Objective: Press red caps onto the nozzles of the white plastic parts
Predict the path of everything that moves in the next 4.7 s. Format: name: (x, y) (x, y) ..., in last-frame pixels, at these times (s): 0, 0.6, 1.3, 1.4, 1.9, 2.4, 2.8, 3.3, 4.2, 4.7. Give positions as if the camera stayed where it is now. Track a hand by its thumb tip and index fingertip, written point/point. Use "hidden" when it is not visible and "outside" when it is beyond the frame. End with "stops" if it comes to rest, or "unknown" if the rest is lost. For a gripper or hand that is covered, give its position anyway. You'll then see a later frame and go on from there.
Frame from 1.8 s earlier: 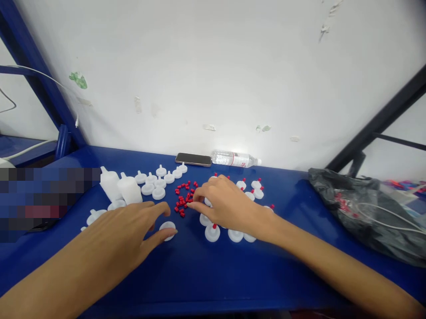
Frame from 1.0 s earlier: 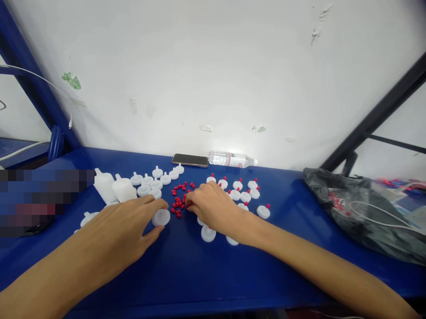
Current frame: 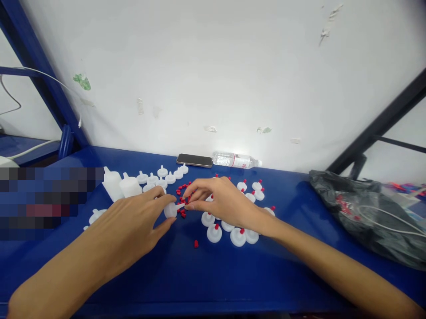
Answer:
white plastic nozzle lid: (171, 210) (180, 202) (186, 206) (186, 205) (187, 208) (187, 203) (203, 193) (200, 194) (202, 193) (209, 210)
small red cap: (186, 202) hidden hidden hidden hidden hidden hidden hidden (193, 195) hidden
left hand: (171, 212)/(172, 205) (186, 211)/(178, 198) (198, 210)/(181, 205) (198, 211)/(187, 200) (196, 211)/(189, 202) (195, 208)/(192, 197) (189, 199)/(189, 201) (187, 197)/(187, 207) (190, 197)/(192, 205) (192, 208)/(197, 225)
right hand: (185, 207)/(183, 205) (179, 197)/(182, 183) (183, 194)/(170, 205) (182, 196)/(169, 203) (182, 205)/(169, 203) (184, 195)/(176, 197) (182, 192)/(189, 203) (195, 178)/(193, 197) (195, 181)/(188, 187) (207, 200)/(191, 192)

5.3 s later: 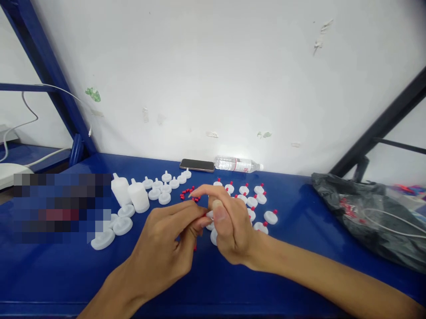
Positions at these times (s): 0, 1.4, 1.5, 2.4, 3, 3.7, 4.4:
white plastic nozzle lid: (212, 215) (197, 218) (198, 217) stops
white plastic nozzle lid: (164, 198) (164, 198) (164, 198) (172, 224) (186, 248) stops
left hand: (200, 211)/(201, 236) (138, 175)/(143, 176) (153, 184)/(153, 185) (171, 220)/(171, 212) (185, 250)/(191, 240) (189, 251)/(193, 238) (186, 244)/(191, 227)
right hand: (208, 203)/(186, 194) (196, 214)/(200, 215) (199, 212)/(202, 213) (194, 230)/(196, 233) (200, 237)/(190, 241) (194, 245)/(187, 249) (186, 247)/(187, 256)

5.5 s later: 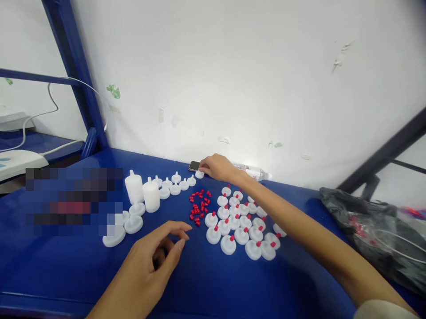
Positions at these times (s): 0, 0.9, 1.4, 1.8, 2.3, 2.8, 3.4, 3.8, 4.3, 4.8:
white plastic nozzle lid: (200, 174) (170, 236) (172, 234) (174, 235) (171, 230) (169, 229) (169, 235) (171, 242) (204, 216) (255, 190)
left hand: (183, 239)/(189, 232) (180, 239)/(168, 235) (184, 236)/(170, 231) (184, 238)/(172, 231) (182, 229)/(177, 219) (180, 229)/(174, 219) (179, 238)/(177, 219) (180, 246)/(184, 228) (182, 244)/(185, 235) (175, 240)/(176, 238)
right hand: (202, 168)/(201, 171) (208, 191)/(205, 190) (207, 185)/(206, 190) (207, 192)/(208, 195) (184, 202)/(181, 205) (177, 223)/(178, 222) (181, 234)/(189, 242) (191, 241)/(184, 245) (208, 205)/(230, 216) (256, 191)/(265, 192)

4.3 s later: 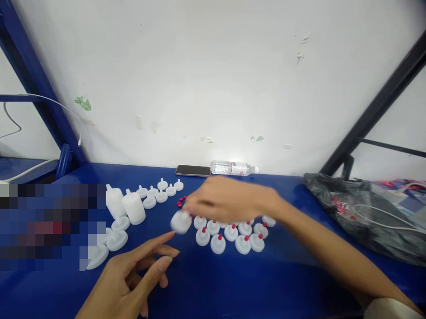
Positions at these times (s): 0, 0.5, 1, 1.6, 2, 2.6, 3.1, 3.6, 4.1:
white plastic nozzle lid: (180, 222) (242, 186) (240, 186) stops
white plastic nozzle lid: (116, 239) (116, 239) (117, 239) (151, 247) (156, 246) (157, 256) (152, 255) (143, 255) (136, 265)
left hand: (166, 253)/(172, 242) (157, 250)/(162, 247) (114, 239)/(115, 233) (153, 249)/(153, 237) (161, 251)/(161, 230) (166, 255)/(150, 271) (166, 252)/(158, 250) (160, 257)/(152, 246) (155, 267)/(145, 251)
right hand: (186, 209)/(210, 217) (243, 187)/(252, 187) (210, 180)/(222, 186) (186, 226)/(195, 227) (194, 216)/(187, 228) (157, 247)/(156, 254) (158, 241)/(156, 251) (153, 245)/(165, 247) (163, 252)/(154, 255)

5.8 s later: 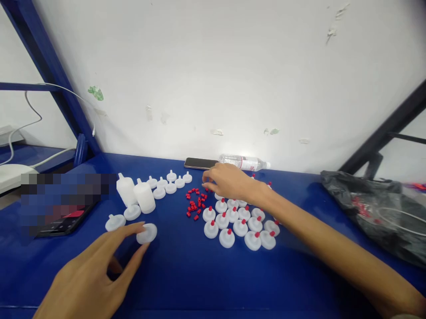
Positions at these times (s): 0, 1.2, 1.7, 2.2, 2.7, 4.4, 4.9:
white plastic nozzle lid: (146, 233) (167, 226) (169, 230) (159, 235) (158, 243) (228, 176) (228, 176)
white plastic nozzle lid: (115, 222) (115, 222) (115, 222) (115, 222) (115, 222) (134, 227) (163, 230)
small red cap: hidden (180, 212) (173, 219) hidden hidden (230, 170) (230, 170)
left hand: (147, 241)/(145, 226) (177, 231)/(176, 217) (179, 234)/(172, 221) (174, 238)/(157, 231) (174, 244)/(157, 239) (145, 228)/(148, 206) (169, 230)/(167, 218)
right hand: (206, 184)/(207, 185) (175, 225)/(175, 220) (168, 229)/(175, 226) (161, 221)/(177, 233) (167, 230)/(175, 235) (205, 207)/(204, 213) (204, 205)/(206, 207)

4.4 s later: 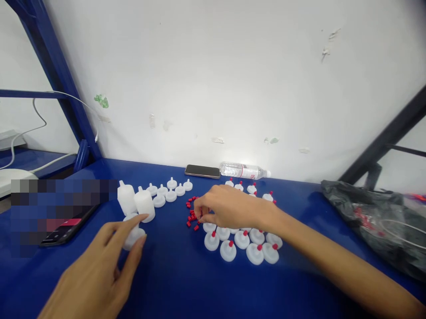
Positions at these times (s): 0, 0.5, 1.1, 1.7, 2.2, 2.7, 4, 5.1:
white plastic nozzle lid: (134, 237) (163, 240) (167, 243) (162, 240) (156, 252) (157, 257) hidden hidden
white plastic nozzle lid: (130, 218) (130, 218) (130, 218) (130, 218) (130, 218) (130, 218) (131, 223) (161, 238)
small red cap: hidden hidden (196, 213) (171, 230) hidden hidden hidden hidden
left hand: (145, 238)/(148, 214) (169, 241)/(167, 227) (177, 244)/(175, 227) (174, 243)/(168, 225) (170, 254)/(167, 234) (169, 263)/(168, 240) (135, 221)/(127, 220) (165, 245)/(162, 225)
right hand: (206, 216)/(205, 223) (205, 214)/(207, 217) (198, 212)/(198, 217) (160, 242)/(173, 233) (162, 238)/(171, 242) (165, 245)/(169, 249) (205, 216)/(202, 222) (172, 224)/(168, 228)

